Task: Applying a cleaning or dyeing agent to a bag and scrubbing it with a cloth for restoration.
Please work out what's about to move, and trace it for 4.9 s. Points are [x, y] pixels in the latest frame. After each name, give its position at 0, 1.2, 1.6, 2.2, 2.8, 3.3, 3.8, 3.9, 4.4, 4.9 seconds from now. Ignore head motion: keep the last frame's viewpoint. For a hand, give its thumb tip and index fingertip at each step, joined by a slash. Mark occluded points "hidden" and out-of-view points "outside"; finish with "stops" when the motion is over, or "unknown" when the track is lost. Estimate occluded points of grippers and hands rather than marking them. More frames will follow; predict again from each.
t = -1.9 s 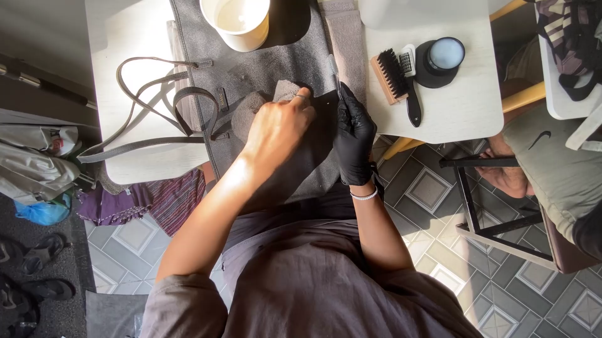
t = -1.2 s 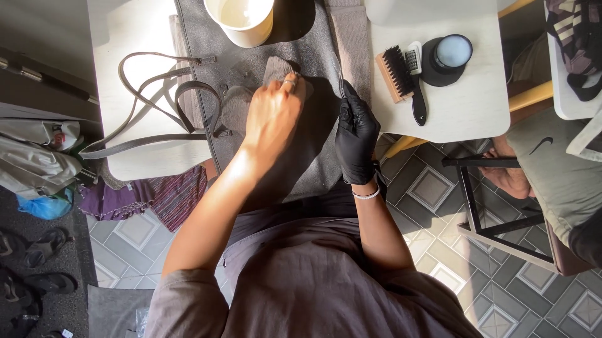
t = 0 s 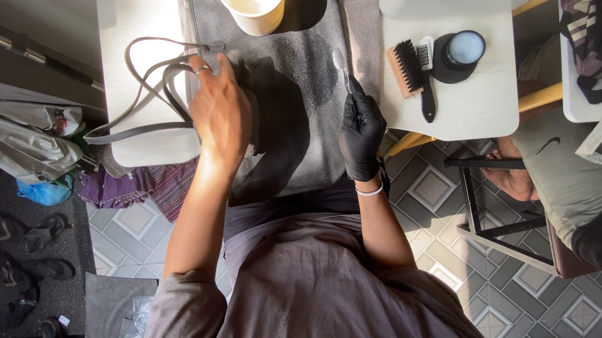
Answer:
gray cloth: [243, 96] [224, 77] [223, 76] [225, 74] [230, 78] stops
white-bristled toothbrush: [345, 75] hidden outside [339, 88] [317, 138] [319, 135] [337, 117] [321, 125] [344, 108] [355, 109]
left hand: [220, 92]/[215, 54] [211, 70]/[204, 65] stops
right hand: [350, 99]/[349, 86] outside outside [348, 110]/[345, 92] [328, 152]/[317, 136] [331, 153]/[325, 136] [349, 144]/[343, 118] [335, 147]/[326, 127] [357, 128]/[349, 109] [369, 130]/[362, 112]

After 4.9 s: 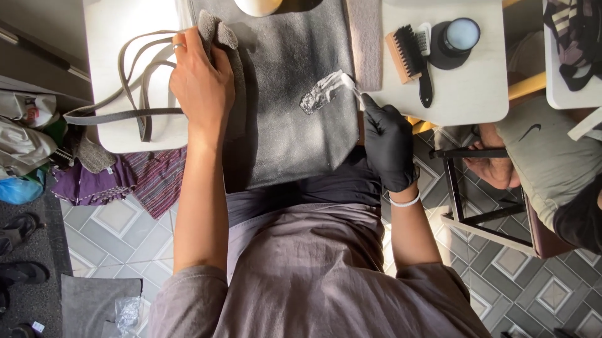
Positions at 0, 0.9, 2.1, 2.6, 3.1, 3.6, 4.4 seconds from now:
white-bristled toothbrush: [357, 91] [351, 93] [352, 88] [344, 86] [349, 67] [345, 61] [350, 61]
right hand: [370, 113]/[364, 94] [353, 117]/[354, 97] [364, 104]/[359, 87] [357, 107]/[350, 83] [356, 87]/[354, 69] [354, 83]/[351, 65] [355, 77]/[354, 62]

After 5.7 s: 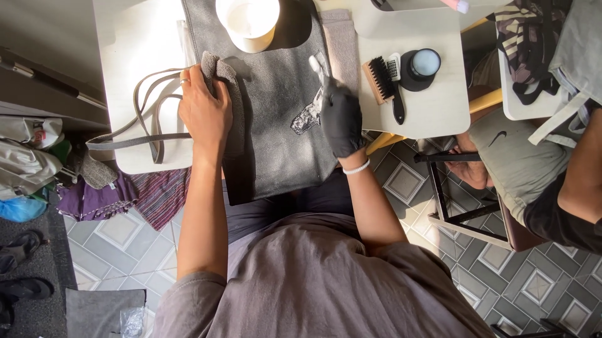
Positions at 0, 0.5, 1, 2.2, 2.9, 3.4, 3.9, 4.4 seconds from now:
white-bristled toothbrush: [321, 75] [322, 83] [313, 102] [321, 135] [338, 129] [341, 127] [323, 87] [311, 81]
right hand: [326, 91]/[323, 83] [328, 102]/[325, 95] [321, 120]/[315, 102] [331, 154]/[325, 138] [349, 152]/[343, 131] [348, 144]/[347, 129] [328, 99]/[326, 94] [330, 105]/[315, 83]

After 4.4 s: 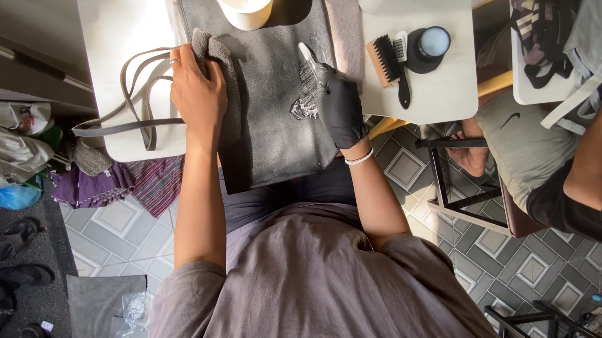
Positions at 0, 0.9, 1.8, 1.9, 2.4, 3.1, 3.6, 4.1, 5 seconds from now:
white-bristled toothbrush: [312, 62] [307, 121] [293, 109] [278, 87] [295, 131] [313, 124] [305, 89] [315, 67] [328, 62]
right hand: [332, 88]/[316, 64] [313, 142]/[312, 125] [305, 130]/[293, 108] [286, 107]/[280, 89] [309, 153]/[303, 137] [321, 144]/[318, 124] [318, 113]/[310, 90] [325, 78]/[321, 70] [335, 80]/[335, 62]

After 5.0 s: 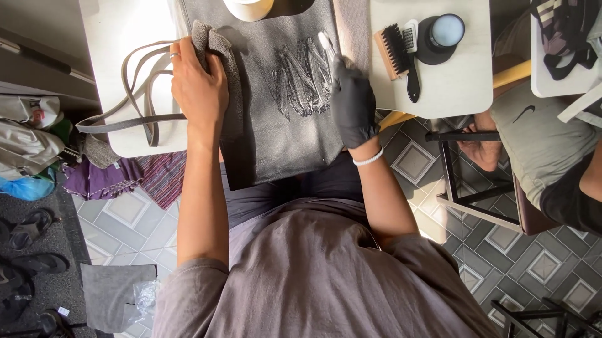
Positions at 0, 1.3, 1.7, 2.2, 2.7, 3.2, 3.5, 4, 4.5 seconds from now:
white-bristled toothbrush: [331, 54] [311, 82] [303, 98] [273, 78] [287, 127] [297, 81] [313, 127] [324, 70] [338, 66]
right hand: [338, 74]/[338, 54] [320, 93]/[310, 83] [316, 122]/[308, 100] [281, 95]/[274, 81] [301, 149]/[292, 135] [309, 106]/[300, 82] [320, 141]/[314, 125] [334, 93]/[327, 74] [347, 84]/[340, 84]

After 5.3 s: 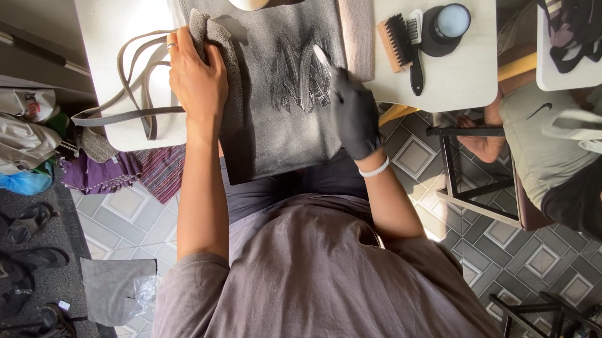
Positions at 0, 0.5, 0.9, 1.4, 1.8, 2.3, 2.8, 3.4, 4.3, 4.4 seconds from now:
gray cloth: [227, 49] [227, 50] [225, 49] [226, 49] [223, 50] [268, 53] [287, 63] [254, 75] [253, 113] [224, 86]
white-bristled toothbrush: [328, 67] [331, 108] [312, 67] [314, 120] [275, 76] [346, 86] [357, 90] [354, 95] stops
left hand: [205, 45]/[194, 38] [205, 45]/[191, 34] [204, 46]/[193, 37] [203, 46]/[194, 40] [204, 46]/[194, 40] [263, 65]/[262, 37] [334, 61]/[334, 58] [252, 81]/[252, 50] [245, 93]/[243, 67] [204, 68]/[203, 51]
right hand: [337, 87]/[330, 66] [338, 130]/[338, 113] [324, 83]/[317, 73] [320, 138]/[319, 122] [290, 98]/[280, 77] [350, 108]/[350, 90] [355, 113]/[360, 97] [350, 111]/[358, 97] [340, 113]/[363, 94] [341, 121]/[360, 97]

